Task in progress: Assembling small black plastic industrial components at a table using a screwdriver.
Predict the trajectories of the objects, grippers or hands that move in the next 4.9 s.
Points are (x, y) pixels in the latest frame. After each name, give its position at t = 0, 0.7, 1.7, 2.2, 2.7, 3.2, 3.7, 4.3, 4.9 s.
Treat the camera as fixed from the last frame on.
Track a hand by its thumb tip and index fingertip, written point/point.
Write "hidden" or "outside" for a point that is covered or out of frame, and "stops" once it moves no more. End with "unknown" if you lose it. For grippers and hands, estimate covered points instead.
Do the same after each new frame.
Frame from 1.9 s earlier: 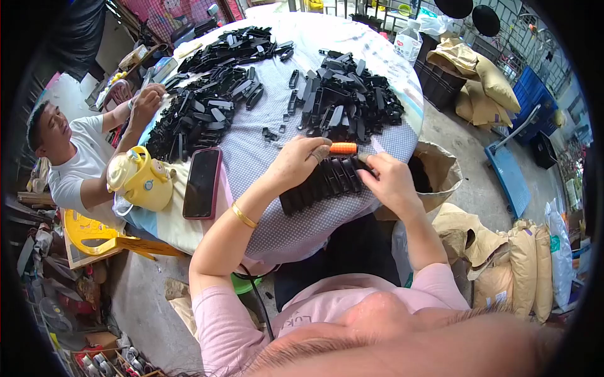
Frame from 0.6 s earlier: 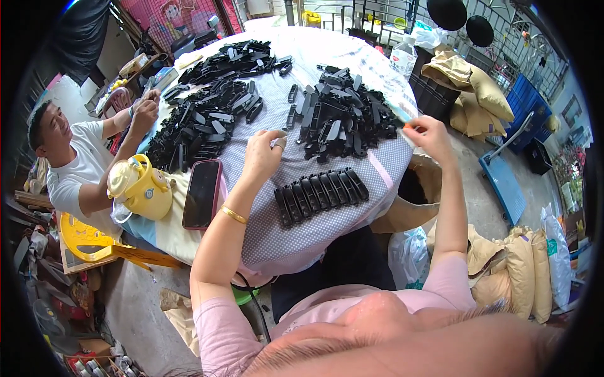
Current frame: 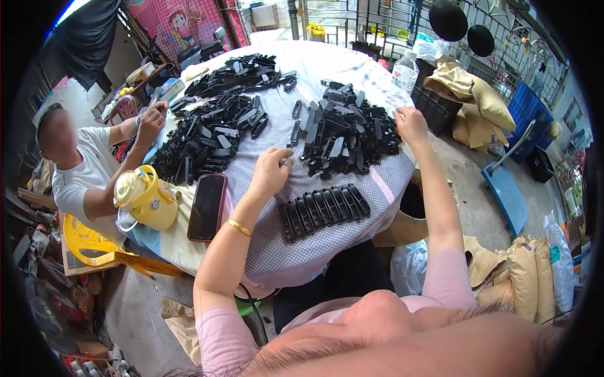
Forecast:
long black plastic part: (297, 109) hidden (263, 144) (285, 157) (295, 154) (298, 162) (295, 160) (291, 164) (258, 203)
left hand: (288, 161)/(288, 153) (261, 145)/(260, 139) (255, 139)/(262, 134) (274, 148)/(278, 146) (288, 152)/(291, 142) (288, 150)/(296, 144) (287, 149)/(294, 140) (282, 146)/(288, 138) (254, 191)/(258, 185)
right hand: (391, 115)/(393, 114) (296, 110)/(294, 108) (302, 158)/(299, 157) (302, 136)/(298, 133) (301, 142)/(292, 139) (303, 140)/(303, 133) (301, 149)/(304, 144) (299, 157)/(291, 147) (306, 154)/(301, 149)

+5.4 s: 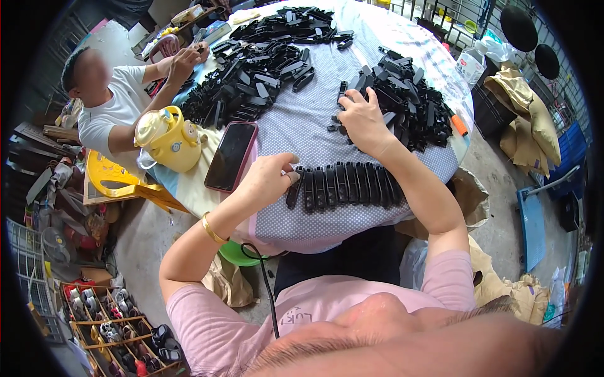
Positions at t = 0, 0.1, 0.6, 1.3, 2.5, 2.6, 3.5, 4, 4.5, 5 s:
long black plastic part: hidden hidden (327, 114) (312, 123) (332, 124) (333, 124) (315, 122) (285, 185) stops
left hand: (293, 175)/(295, 160) (294, 176)/(296, 162) (332, 125)/(329, 107) (308, 112)/(323, 112) (324, 120)/(335, 113) (326, 119)/(336, 112) (316, 121)/(326, 116) (283, 183)/(287, 171) (290, 147)/(293, 133) (324, 108)/(323, 102)
right hand: (348, 122)/(344, 119) (344, 117)/(342, 112) (337, 104)/(333, 99) (346, 122)/(344, 117) (344, 112)/(342, 104) (344, 112)/(342, 104) (348, 107)/(347, 105) (335, 132)/(330, 129) (340, 115)/(335, 109) (350, 104)/(352, 94)

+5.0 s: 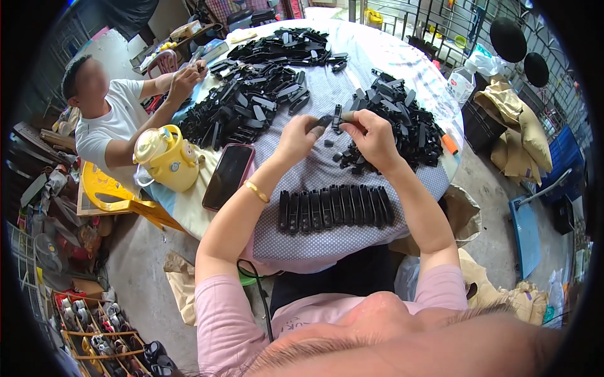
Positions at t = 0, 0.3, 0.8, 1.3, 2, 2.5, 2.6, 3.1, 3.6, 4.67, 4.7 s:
long black plastic part: (320, 123) (332, 134) (329, 137) (291, 153) (274, 211) stops
long black plastic part: (337, 116) (337, 116) (337, 116) (337, 116) (337, 116) (335, 113) (333, 113) (326, 140) (326, 149) (277, 159) (270, 164)
left hand: (319, 131)/(317, 126) (325, 130)/(335, 124) (330, 135)/(339, 127) (293, 151)/(295, 144) (281, 183)/(277, 169) (339, 119)/(328, 114) (333, 117)/(327, 120) (335, 146)/(332, 130) (323, 141)/(331, 133) (278, 149)/(283, 142) (273, 156)/(277, 148)
right hand: (344, 127)/(346, 118) (345, 125)/(347, 119) (341, 135)/(340, 127) (334, 149)/(334, 139) (340, 140)/(341, 135) (359, 109)/(360, 103) (358, 110)/(357, 103) (336, 135)/(337, 129) (337, 135)/(338, 129) (345, 140)/(347, 126) (347, 145)/(347, 133)

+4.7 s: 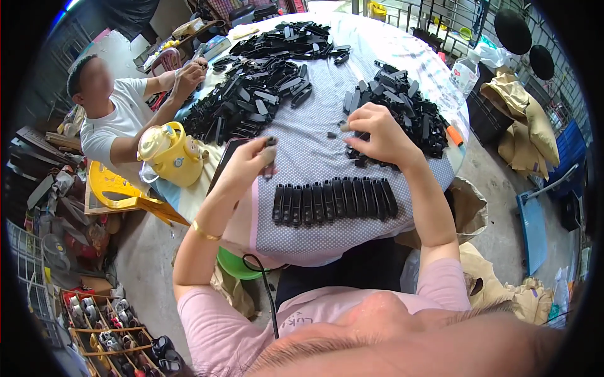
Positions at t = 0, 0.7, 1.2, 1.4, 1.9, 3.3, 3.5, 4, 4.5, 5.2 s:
long black plastic part: (269, 157) (265, 203) (259, 205) stops
long black plastic part: hidden hidden hidden (330, 125) (306, 132) (322, 146) (320, 146) (282, 147) (260, 196) (267, 210)
left hand: (276, 149)/(280, 141) (273, 189)/(272, 175) (310, 150)/(306, 131) (334, 135)/(334, 123) (306, 124)/(317, 124) (320, 134)/(330, 122) (317, 133)/(327, 123) (283, 135)/(286, 127) (260, 184)/(262, 173) (316, 133)/(321, 124)
right hand: (350, 137)/(349, 125) (377, 138)/(368, 133) (363, 118)/(361, 115) (346, 126)/(342, 121) (343, 145)/(338, 144) (333, 136)/(332, 128) (331, 144)/(329, 137) (354, 134)/(351, 123) (356, 137)/(352, 126) (344, 134)/(338, 120)

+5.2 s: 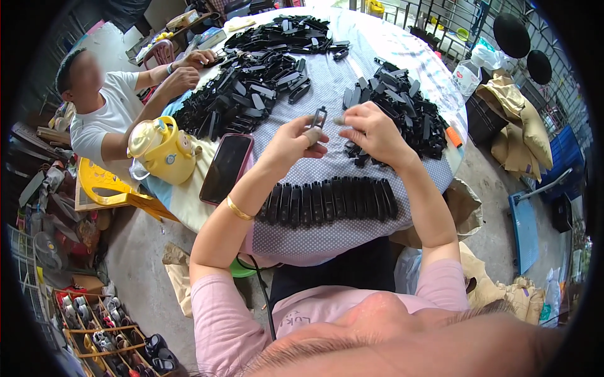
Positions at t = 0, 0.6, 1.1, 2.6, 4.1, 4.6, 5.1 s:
long black plastic part: (316, 125) (315, 136) (332, 146) hidden hidden hidden hidden
long black plastic part: hidden hidden hidden hidden (317, 136) (313, 124) (304, 123)
left hand: (317, 130)/(321, 121) (309, 125)/(315, 122) (324, 139)/(333, 138) (341, 175)/(343, 163) (322, 141)/(326, 128) (309, 123)/(319, 121) (298, 121)/(314, 114)
right hand: (345, 132)/(340, 117) (349, 138)/(348, 134) (340, 133)/(337, 125) (407, 180)/(404, 170) (333, 127)/(325, 128) (330, 131)/(321, 132) (327, 155)/(326, 153)

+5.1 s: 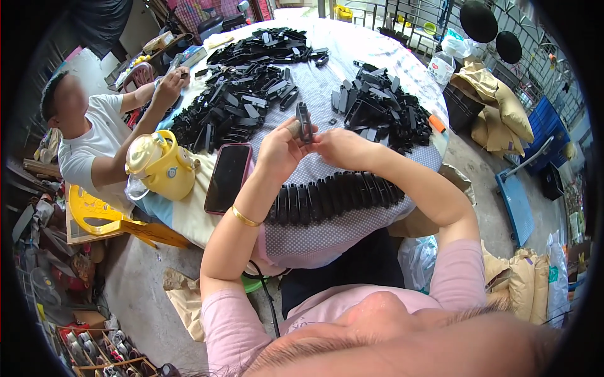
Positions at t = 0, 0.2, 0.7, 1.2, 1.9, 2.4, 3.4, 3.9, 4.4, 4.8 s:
orange-handled screwdriver: (436, 123) (436, 123) (436, 123) (436, 123) (436, 123) (436, 123) (446, 140) (406, 156) stops
long black plastic part: (304, 123) (315, 124) (342, 142) (337, 145) (400, 147) (409, 176) (409, 180) (409, 180) (409, 180) hidden
left hand: (294, 124)/(307, 116) (308, 124)/(317, 115) (334, 143)/(342, 129) (334, 146)/(339, 129) (348, 159)/(350, 131) (365, 172)/(370, 161) (399, 113)/(397, 112) (435, 100)/(420, 92) (446, 100)/(441, 123) (443, 110)/(436, 134)
right hand: (322, 155)/(321, 153) (347, 130)/(340, 123) (347, 129)/(347, 121) (340, 145)/(341, 137) (391, 161)/(395, 138) (411, 159)/(411, 156) (448, 123)/(436, 117) (402, 117)/(395, 130) (400, 129)/(393, 138) (399, 143)/(394, 144)

